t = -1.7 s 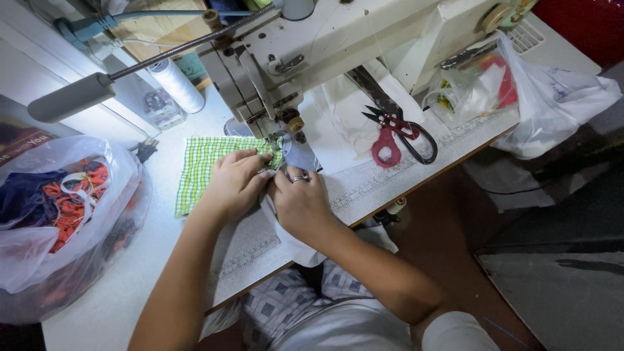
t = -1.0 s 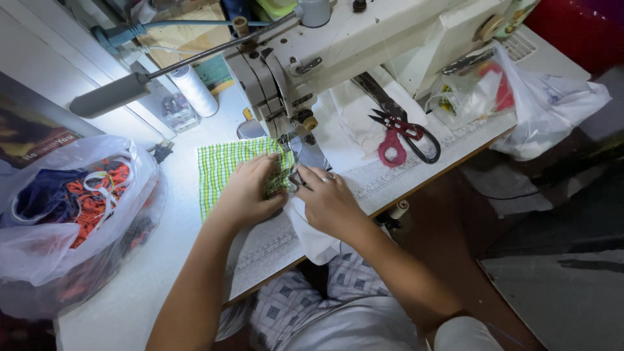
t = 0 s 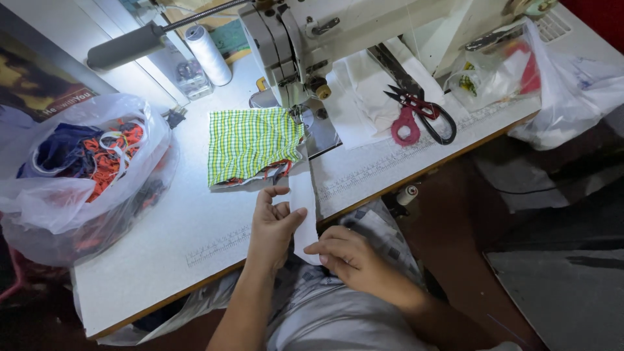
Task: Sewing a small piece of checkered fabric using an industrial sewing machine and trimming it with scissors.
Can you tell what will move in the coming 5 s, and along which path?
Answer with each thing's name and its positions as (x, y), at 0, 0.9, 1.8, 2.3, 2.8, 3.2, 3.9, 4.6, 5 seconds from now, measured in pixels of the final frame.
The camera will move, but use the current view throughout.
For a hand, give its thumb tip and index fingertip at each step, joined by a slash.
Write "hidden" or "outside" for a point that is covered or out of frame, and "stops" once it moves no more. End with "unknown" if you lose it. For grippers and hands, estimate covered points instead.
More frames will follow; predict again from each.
green checkered fabric square: (252, 145) (248, 137) (241, 130) (249, 135) (249, 136) (250, 137) (249, 141) (247, 131) (252, 133)
white fabric binding strip: (303, 207) (306, 200) (322, 187) (313, 200) (312, 198) (314, 198) (321, 197) (318, 189) (314, 201)
left hand: (304, 208)/(289, 194) (288, 162)/(288, 148) (276, 136)/(280, 138) (289, 157)/(295, 149) (294, 160)/(298, 149) (295, 158)/(299, 143) (301, 155)/(300, 150) (291, 147)/(291, 141) (296, 158)/(298, 151)
right hand: (320, 254)/(306, 250) (317, 199)/(300, 196) (334, 188)/(320, 187) (323, 198)/(312, 197) (325, 193)/(315, 195) (324, 188)/(315, 192) (330, 179)/(323, 180) (323, 181)/(312, 179) (319, 184)/(307, 179)

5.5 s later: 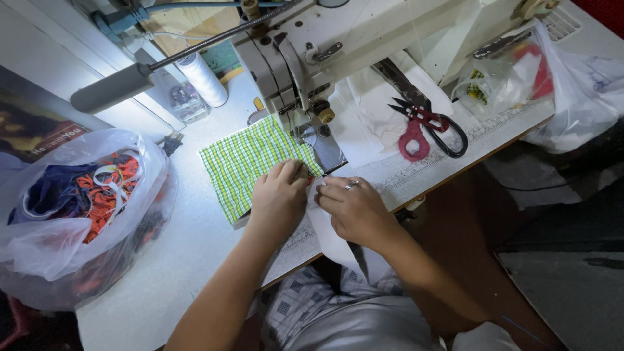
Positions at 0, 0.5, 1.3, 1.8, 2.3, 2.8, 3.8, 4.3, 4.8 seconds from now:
green checkered fabric square: (252, 161) (244, 152) (236, 139) (234, 140) stops
white fabric binding strip: (328, 229) (328, 218) (331, 215) (336, 223) (335, 219) (331, 214) stops
left hand: (304, 185)/(306, 172) (296, 167)/(300, 153) (291, 162)/(292, 148) (293, 165)/(294, 164) (293, 164)/(294, 163) (293, 164)/(294, 163) (293, 163)/(294, 162) (293, 163)/(294, 161) (292, 160)/(294, 157)
right hand: (331, 208)/(316, 202) (333, 186)/(310, 179) (331, 174)/(306, 168) (332, 173)/(309, 172) (330, 173)/(308, 172) (329, 170)/(306, 171) (330, 171)/(308, 170) (331, 169)/(307, 168) (330, 166)/(305, 166)

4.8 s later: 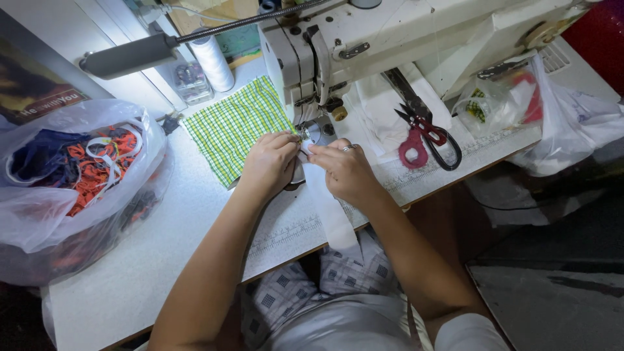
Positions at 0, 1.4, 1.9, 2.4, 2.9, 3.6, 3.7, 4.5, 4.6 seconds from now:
green checkered fabric square: (237, 125) (241, 160) (237, 152) (233, 157) (234, 152) (237, 155) (238, 155) stops
white fabric binding strip: (331, 209) (344, 211) (352, 216) (347, 213) (348, 218) (347, 218) (348, 219) (351, 220) (354, 220)
left hand: (295, 154)/(298, 150) (297, 168)/(284, 163) (282, 152)/(283, 155) (286, 153)/(286, 157) (287, 149)/(285, 151) (287, 148)/(286, 153) (288, 149)/(286, 154) (293, 177)/(287, 165) (292, 174)/(288, 166)
right hand: (333, 164)/(309, 160) (313, 151)/(307, 149) (308, 159)/(305, 143) (302, 148)/(301, 145) (301, 156)/(293, 158) (302, 162)/(298, 155) (301, 160)/(296, 157) (318, 171)/(311, 156) (319, 174)/(313, 161)

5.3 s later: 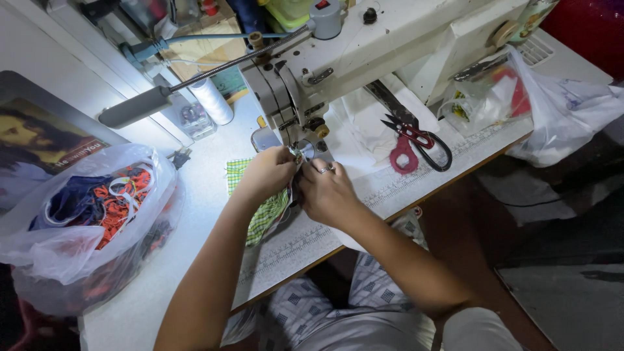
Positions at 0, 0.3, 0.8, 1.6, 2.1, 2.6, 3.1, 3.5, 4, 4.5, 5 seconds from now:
green checkered fabric square: (261, 203) (262, 196) (265, 199) (262, 199) (256, 197) (251, 186) (258, 193) stops
white fabric binding strip: (346, 239) (348, 239) (307, 173) (304, 178) (342, 225) (343, 227) (302, 174) (303, 173) (338, 235) (341, 240) (341, 240)
left hand: (295, 167)/(296, 166) (296, 173)/(297, 172) (289, 166)/(292, 167) (285, 168)/(290, 170) (278, 160)/(282, 162) (284, 150)/(285, 150) (283, 157)/(285, 160) (284, 161)/(286, 164) (283, 154)/(286, 159) stops
right hand: (303, 196)/(299, 183) (305, 198)/(303, 185) (307, 197)/(307, 176) (304, 210)/(303, 193) (304, 182)/(301, 170) (299, 179)/(292, 168) (296, 199)/(296, 173) (300, 200)/(297, 175) (297, 187)/(295, 167) stops

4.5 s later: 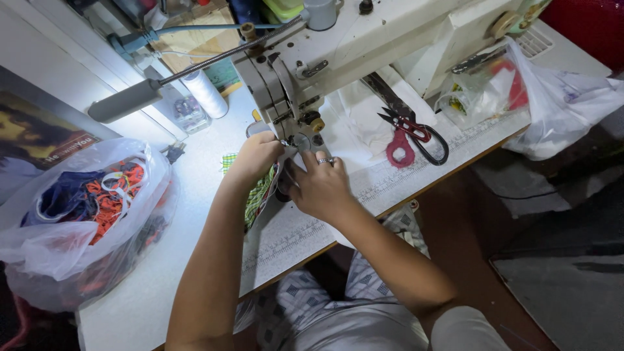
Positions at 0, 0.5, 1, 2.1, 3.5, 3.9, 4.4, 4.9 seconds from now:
green checkered fabric square: (256, 191) (257, 191) (258, 193) (264, 191) (265, 188) (266, 189) (271, 195) (271, 195)
white fabric binding strip: (339, 235) (339, 235) (294, 167) (336, 236) (333, 233) (318, 189) (339, 212) (342, 224)
left hand: (279, 149)/(282, 152) (279, 148)/(282, 151) (281, 149)/(284, 153) (290, 178)/(298, 168) (294, 170)/(300, 162) (282, 173)/(286, 160) (340, 260)/(338, 249) (354, 254)/(341, 255)
right hand: (293, 184)/(291, 166) (293, 185)/(290, 165) (294, 193)/(296, 168) (312, 194)/(308, 187) (311, 186)/(304, 170) (322, 216)/(328, 182) (364, 239)/(370, 230) (363, 264)/(372, 260)

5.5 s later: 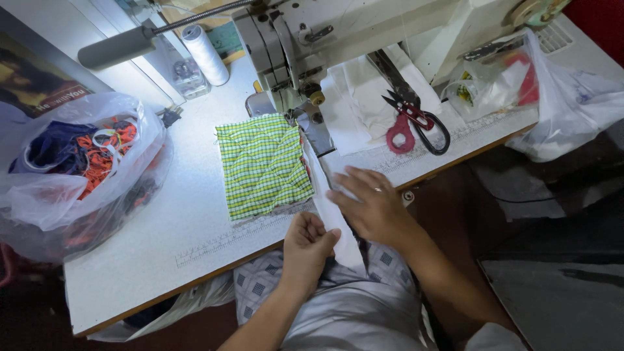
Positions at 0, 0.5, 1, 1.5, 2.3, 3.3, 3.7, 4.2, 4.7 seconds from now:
green checkered fabric square: (263, 166) (260, 154) (263, 155) (264, 156) (267, 162) (268, 167) (270, 168) (271, 163) (266, 153)
white fabric binding strip: (331, 210) (322, 203) (323, 206) (318, 215) (323, 209) (320, 212) (323, 214) (324, 213) (326, 198)
left hand: (337, 231)/(320, 231) (299, 184)/(294, 181) (304, 192)/(298, 189) (311, 193)/(305, 192) (311, 190)/(286, 137) (308, 189)/(294, 144) (308, 188)/(295, 145) (308, 185)/(295, 141) (305, 169)/(290, 130)
right hand: (346, 205)/(332, 195) (335, 206)/(318, 204) (337, 210)/(318, 204) (330, 217)/(316, 210) (320, 151)/(308, 135) (311, 157)/(300, 150) (315, 157)/(302, 149) (313, 153)/(298, 143) (314, 142)/(290, 128)

